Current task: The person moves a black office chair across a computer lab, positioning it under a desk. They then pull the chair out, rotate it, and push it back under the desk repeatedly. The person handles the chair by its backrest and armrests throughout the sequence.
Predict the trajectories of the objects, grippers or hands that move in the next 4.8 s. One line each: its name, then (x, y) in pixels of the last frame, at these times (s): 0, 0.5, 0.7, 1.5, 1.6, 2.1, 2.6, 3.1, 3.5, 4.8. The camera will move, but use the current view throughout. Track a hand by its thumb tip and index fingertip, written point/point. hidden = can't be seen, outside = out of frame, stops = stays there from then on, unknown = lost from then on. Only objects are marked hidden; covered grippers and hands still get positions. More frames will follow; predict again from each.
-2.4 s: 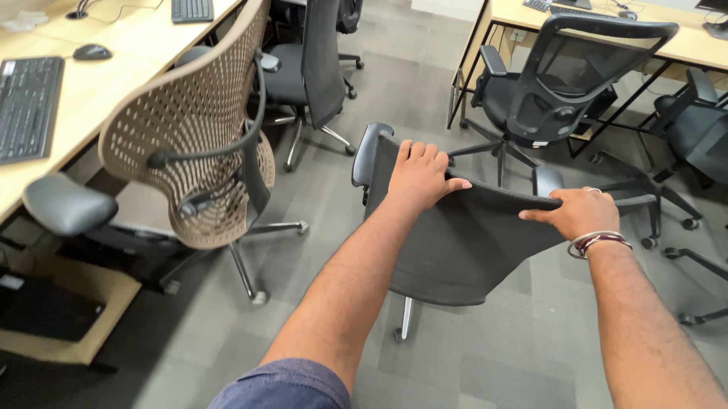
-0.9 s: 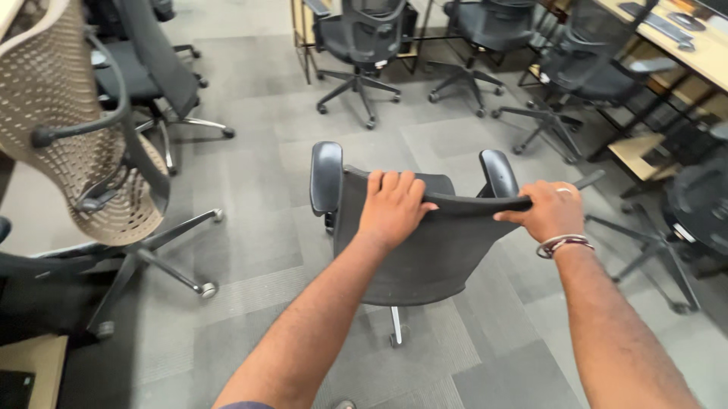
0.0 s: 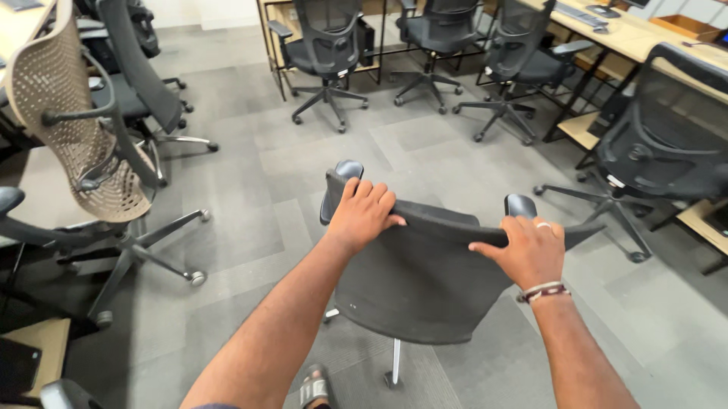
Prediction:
black office chair with solid-looking back and chrome legs: (421, 270) (465, 331) (485, 345) outside outside outside outside outside outside outside
left hand: (403, 222)/(386, 203) (463, 280)/(445, 257) (489, 291)/(475, 264) (588, 370)/(579, 328) (592, 374)/(593, 332) (666, 385)/(678, 349) outside outside outside outside
right hand: (474, 249)/(509, 236) (540, 326)/(586, 327) (564, 355)/(617, 363) outside outside outside outside outside outside outside

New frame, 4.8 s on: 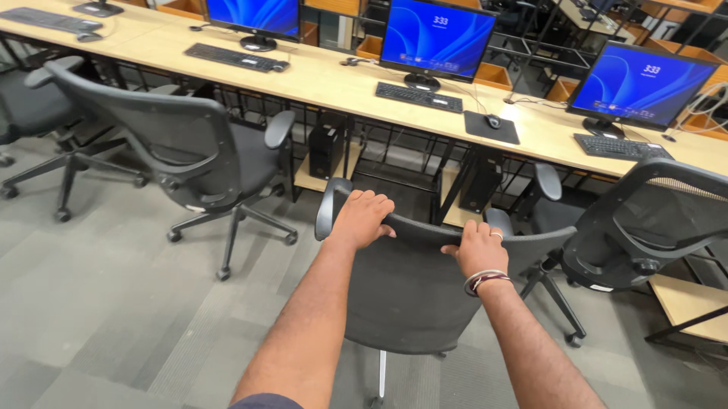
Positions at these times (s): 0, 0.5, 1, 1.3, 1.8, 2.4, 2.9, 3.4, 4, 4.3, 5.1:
black office chair with solid-looking back and chrome legs: (409, 278) (423, 217) (430, 174) (437, 153) (451, 136) (419, 116) (408, 111) (416, 110) (399, 108) (403, 111) (412, 127)
left hand: (393, 235)/(385, 216) (410, 189)/(404, 172) (421, 160)/(410, 142) (422, 142)/(410, 125) (430, 129)/(419, 114) (405, 111)/(395, 96) (401, 100)/(394, 86) (414, 97)/(405, 85) (393, 97)/(387, 83) (391, 94)/(385, 80) (362, 102)/(364, 84)
right hand: (442, 252)/(471, 237) (455, 208)/(477, 190) (453, 180)/(470, 169) (453, 158)/(468, 151) (461, 147)/(474, 141) (435, 129)/(446, 124) (429, 119)/(443, 111) (438, 111)/(449, 104) (422, 110)/(432, 102) (422, 109)/(432, 101) (444, 128)/(466, 96)

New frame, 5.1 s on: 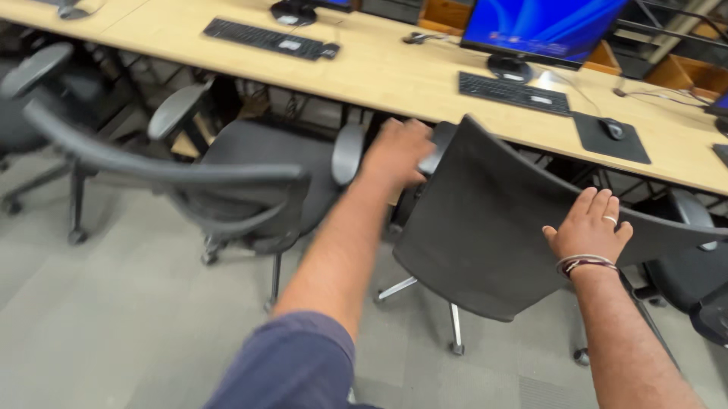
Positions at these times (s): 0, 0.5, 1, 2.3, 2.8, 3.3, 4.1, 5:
black office chair with solid-looking back and chrome legs: (495, 233) (467, 239) (467, 239) (467, 239) (467, 239) (467, 239) (467, 239) hidden
black mesh-back office chair with grey armrests: (245, 193) (238, 184) (225, 203) (227, 196) (215, 234) (215, 247) (172, 317) outside
left hand: (416, 181)/(421, 151) (246, 203)/(238, 154) (202, 196)/(193, 143) (215, 212)/(196, 182) (234, 241)/(203, 212) (221, 252)/(192, 222) (147, 303)/(128, 263) outside
right hand: (542, 229)/(588, 188) (387, 231)/(396, 198) (262, 193)/(283, 153) (263, 217)/(278, 200) (278, 240)/(292, 214) (261, 257)/(293, 229) (185, 325)/(226, 297) outside

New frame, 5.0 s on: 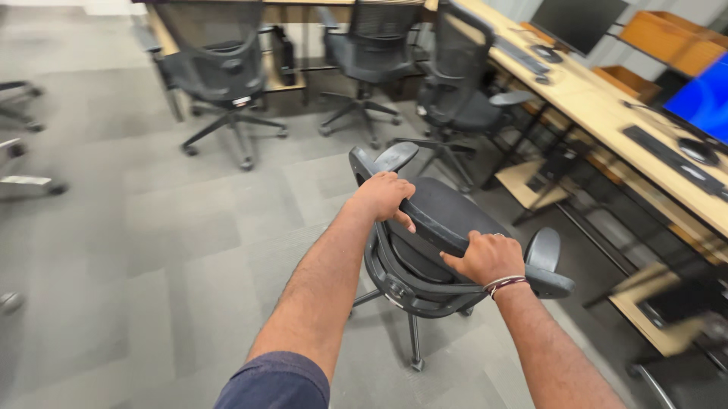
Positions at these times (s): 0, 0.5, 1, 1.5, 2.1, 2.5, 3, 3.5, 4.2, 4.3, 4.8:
black mesh-back office chair with grey armrests: (435, 248) (355, 229) (289, 250) (239, 270) (182, 250) (130, 223) (71, 208) (38, 190) outside outside outside
left hand: (409, 233)/(401, 200) (336, 233)/(315, 198) (287, 262)/(249, 235) (261, 271)/(213, 261) (208, 245)/(159, 238) (142, 225)/(94, 220) (71, 209)/outside outside outside outside outside
right hand: (444, 256)/(475, 250) (377, 241)/(401, 223) (331, 252)/(345, 223) (299, 253)/(303, 219) (247, 231)/(255, 193) (191, 218)/(204, 180) (125, 204)/(140, 167) (71, 193)/(87, 162) (2, 176)/(27, 148) (0, 172)/(25, 145) (8, 149)/(35, 124)

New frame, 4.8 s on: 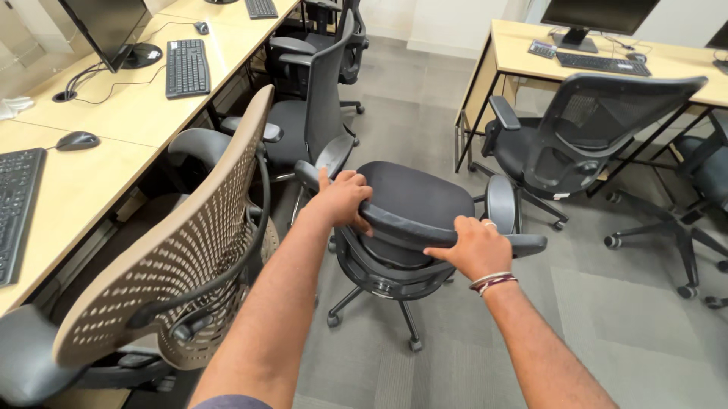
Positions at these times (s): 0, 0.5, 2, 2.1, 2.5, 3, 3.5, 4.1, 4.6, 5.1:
black mesh-back office chair with grey armrests: (404, 233) (405, 205) (419, 162) (420, 162) (424, 164) (424, 172) (454, 184) (430, 171) (441, 169) (438, 166)
left hand: (366, 239)/(364, 205) (396, 211)/(391, 178) (413, 169)/(408, 148) (417, 170)/(411, 147) (426, 174)/(414, 153) (429, 185)/(414, 165) (420, 189)/(408, 168) (383, 159)/(378, 139) (413, 166)/(406, 143) (397, 162)/(392, 139)
right hand: (427, 253)/(463, 237) (453, 221)/(481, 200) (467, 172)/(472, 150) (456, 170)/(466, 153) (451, 179)/(474, 166) (455, 188)/(479, 173) (452, 194)/(480, 181) (412, 168)/(438, 159) (439, 174)/(468, 165) (432, 164)/(453, 160)

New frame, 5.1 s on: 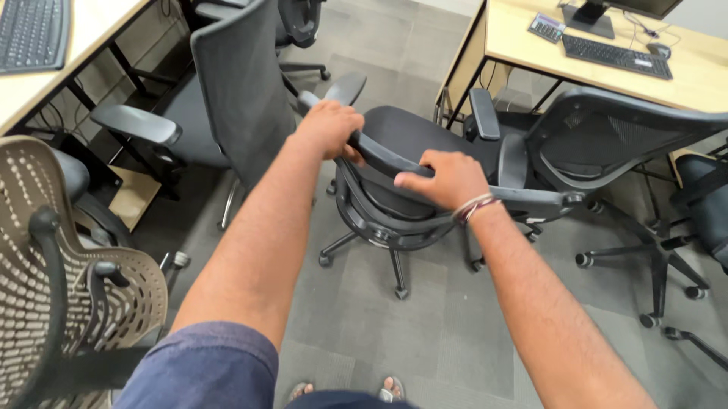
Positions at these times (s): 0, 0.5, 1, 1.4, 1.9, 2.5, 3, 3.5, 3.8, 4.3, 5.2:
black mesh-back office chair with grey armrests: (407, 180) (395, 174) (390, 178) (382, 176) (374, 164) (360, 144) (345, 130) (337, 124) (339, 129) (377, 133) (384, 120)
left hand: (357, 165)/(354, 133) (322, 165)/(320, 132) (330, 172)/(314, 137) (323, 162)/(307, 125) (326, 153)/(307, 115) (347, 145)/(321, 110) (332, 98)/(305, 99) (299, 93)/(265, 90) (314, 101)/(270, 92) (354, 121)/(315, 94) (349, 96)/(316, 72)
right hand: (398, 182)/(427, 175) (475, 161)/(487, 188) (479, 159)/(488, 183) (475, 146)/(481, 168) (473, 130)/(479, 151) (438, 116)/(450, 135) (422, 96)/(434, 115) (393, 139)/(411, 119) (401, 142)/(421, 120) (440, 148)/(461, 130) (437, 130)/(462, 110)

